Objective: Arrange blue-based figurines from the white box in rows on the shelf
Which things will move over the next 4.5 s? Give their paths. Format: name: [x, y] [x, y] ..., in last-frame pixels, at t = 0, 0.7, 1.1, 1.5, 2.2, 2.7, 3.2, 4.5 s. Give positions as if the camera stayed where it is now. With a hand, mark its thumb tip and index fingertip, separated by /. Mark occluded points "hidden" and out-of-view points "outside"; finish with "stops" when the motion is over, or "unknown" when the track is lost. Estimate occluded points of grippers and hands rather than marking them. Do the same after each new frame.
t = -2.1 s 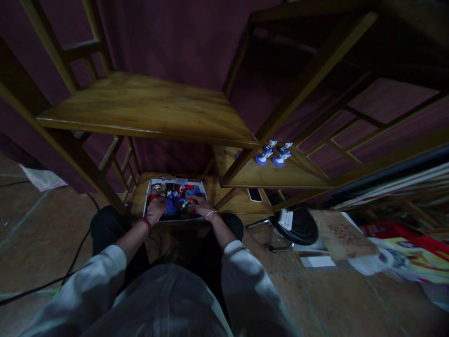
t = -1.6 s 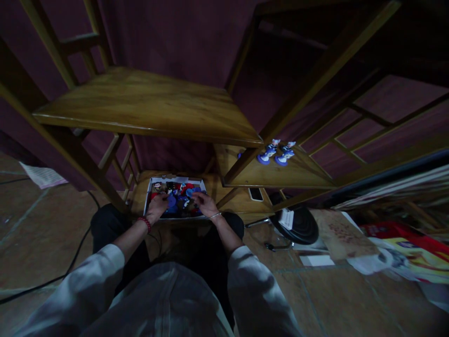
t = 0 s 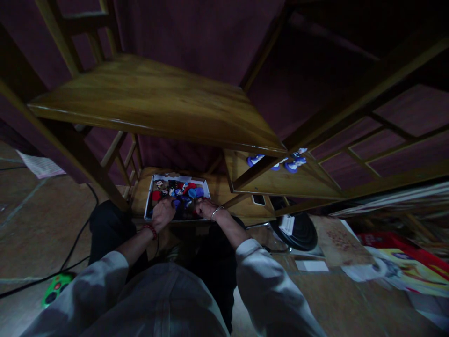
white cat figurine with blue base: hidden hidden [198, 208] [197, 203] [193, 200] [193, 201] [193, 201] [190, 198]
left hand: [172, 204]/[176, 200] [172, 205]/[176, 200] [172, 204]/[175, 200] [172, 204]/[176, 200] [171, 204]/[176, 200] [172, 205]/[175, 201] [171, 204]/[176, 201] [182, 200]/[179, 197]
right hand: [200, 213]/[199, 217] [200, 211]/[196, 215] [201, 215]/[196, 215] [196, 204]/[192, 199] [193, 204]/[191, 200] [196, 204]/[191, 195] [196, 204]/[191, 195] [187, 201]/[187, 196]

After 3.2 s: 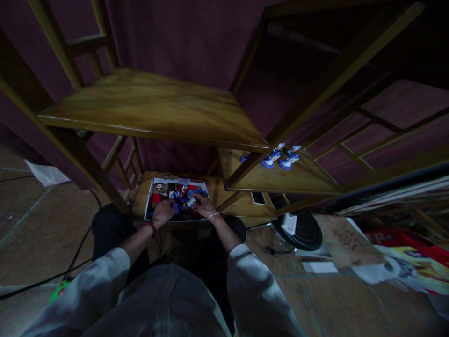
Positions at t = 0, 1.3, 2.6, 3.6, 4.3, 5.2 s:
white cat figurine with blue base: [192, 202] [188, 199] [186, 200] stops
left hand: [171, 206]/[175, 203] [180, 200]/[178, 198] [179, 201]/[178, 197] [178, 202]/[176, 202] stops
right hand: [195, 204]/[190, 196] [186, 202]/[185, 197] [186, 202]/[184, 197] [184, 203]/[180, 199] stops

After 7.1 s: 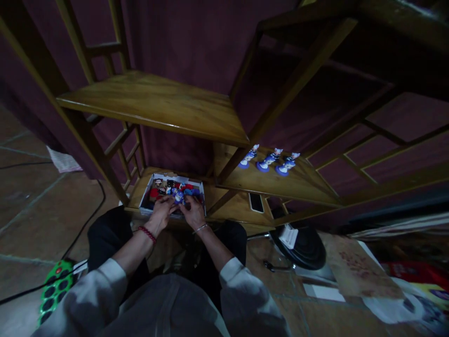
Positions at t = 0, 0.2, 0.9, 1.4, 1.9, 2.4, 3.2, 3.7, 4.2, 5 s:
white cat figurine with blue base: [180, 198] [181, 200] [201, 209] [206, 219] [217, 224] [238, 217] [304, 209] [327, 197] [323, 184] [315, 176]
left hand: [177, 198]/[175, 198] [179, 202]/[177, 198] [203, 215]/[200, 209] [207, 227]/[204, 219] [218, 234]/[212, 223] [240, 228]/[232, 216] [299, 219]/[294, 207] [314, 205]/[319, 196] [317, 201]/[325, 192] [325, 203]/[317, 187]
right hand: [181, 205]/[182, 198] [183, 207]/[182, 200] [205, 216]/[202, 208] [206, 227]/[204, 217] [218, 233]/[215, 224] [239, 227]/[235, 218] [304, 222]/[299, 211] [327, 208]/[321, 197] [322, 193]/[321, 185] [315, 183]/[311, 178]

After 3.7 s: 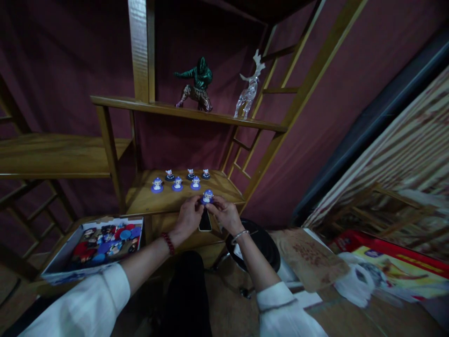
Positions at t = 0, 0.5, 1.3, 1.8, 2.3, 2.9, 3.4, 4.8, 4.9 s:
white cat figurine with blue base: [208, 197] [214, 188] [215, 183] stops
left hand: [202, 206]/[205, 198] [206, 202]/[212, 193] [217, 202]/[213, 191] stops
right hand: [207, 205]/[206, 198] [214, 195]/[214, 189] [215, 188]/[214, 185] unknown

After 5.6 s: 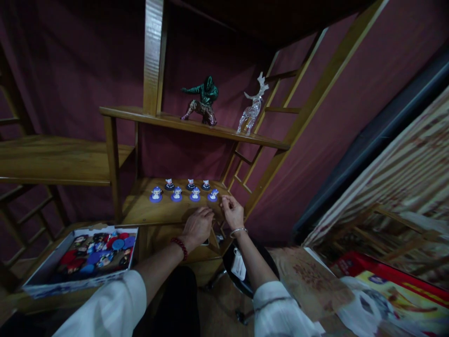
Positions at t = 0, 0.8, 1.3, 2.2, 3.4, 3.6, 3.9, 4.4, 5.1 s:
left hand: [211, 219]/[216, 215] [203, 235]/[213, 228] [183, 250]/[194, 244] [114, 276]/[129, 272] [69, 257]/[80, 255] [67, 257]/[79, 255] [67, 259]/[78, 257] [70, 255]/[79, 255] [72, 253]/[84, 251]
right hand: [224, 199]/[222, 197] [208, 212]/[205, 211] [190, 225]/[188, 222] [127, 255]/[125, 252] [97, 254]/[95, 252] [94, 252]/[93, 248] [93, 245]/[93, 237] [94, 248]/[92, 241] [90, 250]/[91, 240]

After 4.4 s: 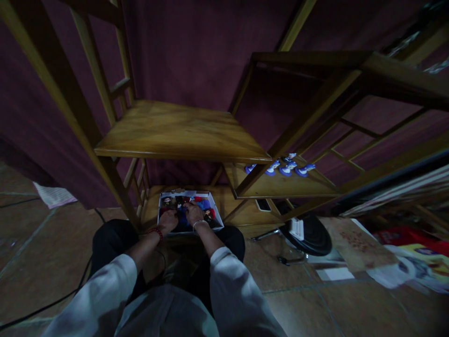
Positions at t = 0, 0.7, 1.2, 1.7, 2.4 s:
left hand: [175, 217]/[178, 216] [177, 216]/[181, 214] [176, 215]/[181, 209] [185, 215]/[187, 213] [189, 213]/[188, 210]

